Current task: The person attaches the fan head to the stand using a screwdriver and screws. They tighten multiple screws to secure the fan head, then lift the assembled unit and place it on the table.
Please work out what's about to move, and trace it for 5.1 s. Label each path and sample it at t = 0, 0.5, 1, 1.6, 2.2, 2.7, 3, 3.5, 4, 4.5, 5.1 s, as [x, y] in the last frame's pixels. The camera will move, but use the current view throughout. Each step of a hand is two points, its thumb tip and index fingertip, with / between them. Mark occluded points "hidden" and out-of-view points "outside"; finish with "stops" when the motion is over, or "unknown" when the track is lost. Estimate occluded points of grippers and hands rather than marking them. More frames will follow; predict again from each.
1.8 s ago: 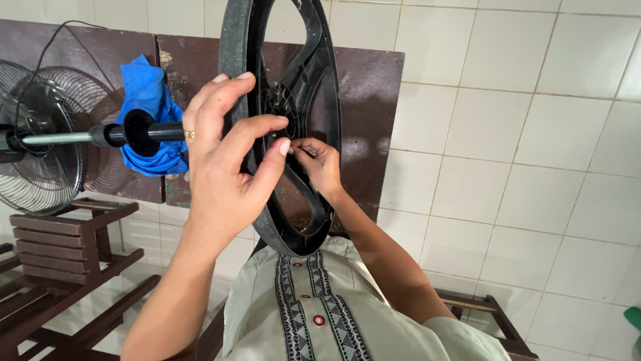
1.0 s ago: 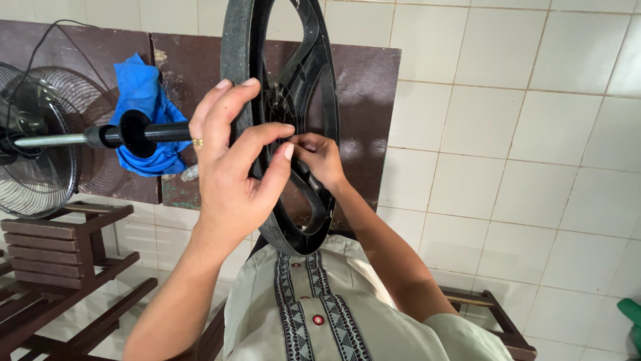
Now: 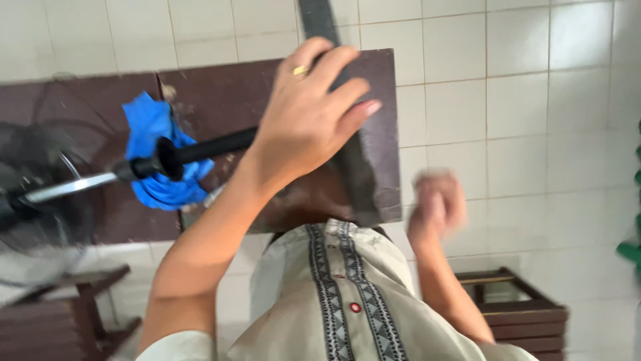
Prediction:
black fan stand with round base and motor: [205, 149] [217, 167] [221, 157] [215, 156] [210, 160] [211, 156] [214, 155] stops
left hand: [371, 111]/[359, 93] [431, 95]/[435, 54] [284, 150]/[281, 119] [279, 152]/[286, 126] [277, 148]/[283, 118] [274, 144]/[279, 122] [279, 143]/[274, 116] [297, 178]/[299, 177] [310, 187]/[310, 187] [328, 134]/[327, 129] [340, 127]/[337, 121]
right hand: [430, 195]/[420, 188] [343, 164]/[383, 139] [352, 149]/[365, 142] [352, 141]/[373, 131] [336, 129]/[353, 83] [344, 126]/[360, 108] [344, 124]/[363, 103] [339, 124]/[360, 104] [338, 122]/[368, 109] [335, 110]/[362, 101] [336, 112]/[365, 108]

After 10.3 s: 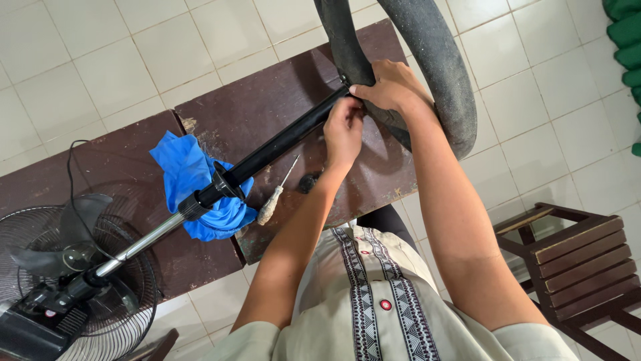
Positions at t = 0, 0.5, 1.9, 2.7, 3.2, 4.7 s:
screwdriver with pale handle: [279, 189] [279, 189] [279, 189] [281, 193] [313, 156] [315, 143]
left hand: [358, 108]/[355, 102] [356, 107]/[356, 106] [359, 106]/[356, 98] [286, 199]/[276, 194] [312, 160]/[309, 152] [314, 147]/[311, 139]

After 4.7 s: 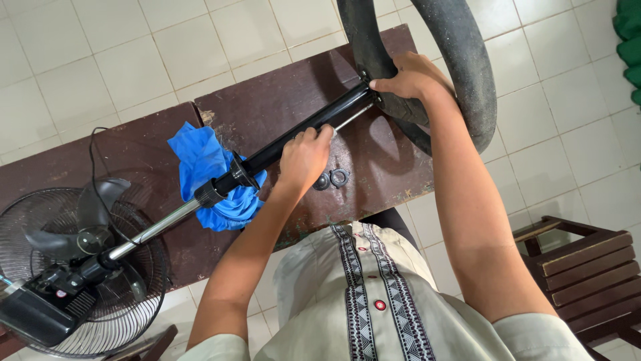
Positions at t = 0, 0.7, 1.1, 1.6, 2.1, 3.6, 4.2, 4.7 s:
left hand: [328, 139]/[325, 130] [329, 144]/[326, 131] [334, 139]/[322, 129] [332, 134]/[323, 119] [338, 136]/[334, 129] [343, 134]/[342, 123] [339, 128]/[340, 118] [337, 131]/[341, 118]

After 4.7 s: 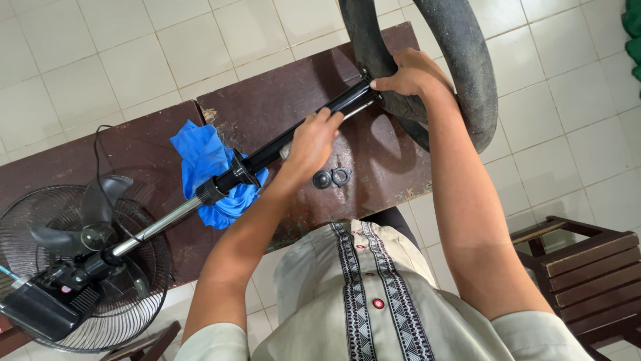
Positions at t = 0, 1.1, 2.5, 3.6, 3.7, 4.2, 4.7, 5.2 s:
left hand: [336, 130]/[339, 117] [344, 130]/[343, 122] [338, 133]/[327, 121] [334, 137]/[327, 120] [331, 140]/[333, 127] [335, 143]/[335, 129] [339, 138]/[333, 137] [341, 137]/[326, 135]

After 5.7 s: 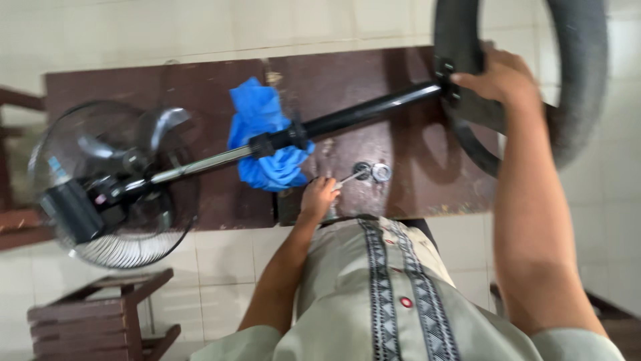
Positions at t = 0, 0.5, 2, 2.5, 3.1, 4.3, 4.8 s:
black fan stand with round base and motor: [325, 124] [323, 118] [310, 32] [316, 29] [405, 44] hidden [538, 128]
screwdriver with pale handle: [338, 186] [326, 192] [326, 192] [326, 192] [326, 192] [304, 172] [268, 193]
left hand: [339, 190]/[334, 182] [204, 144]/[219, 146] unknown
right hand: [455, 81]/[487, 42] [459, 73]/[489, 57] [428, 69]/[435, 55] [384, 109]/[395, 66] [366, 35]/outside unknown

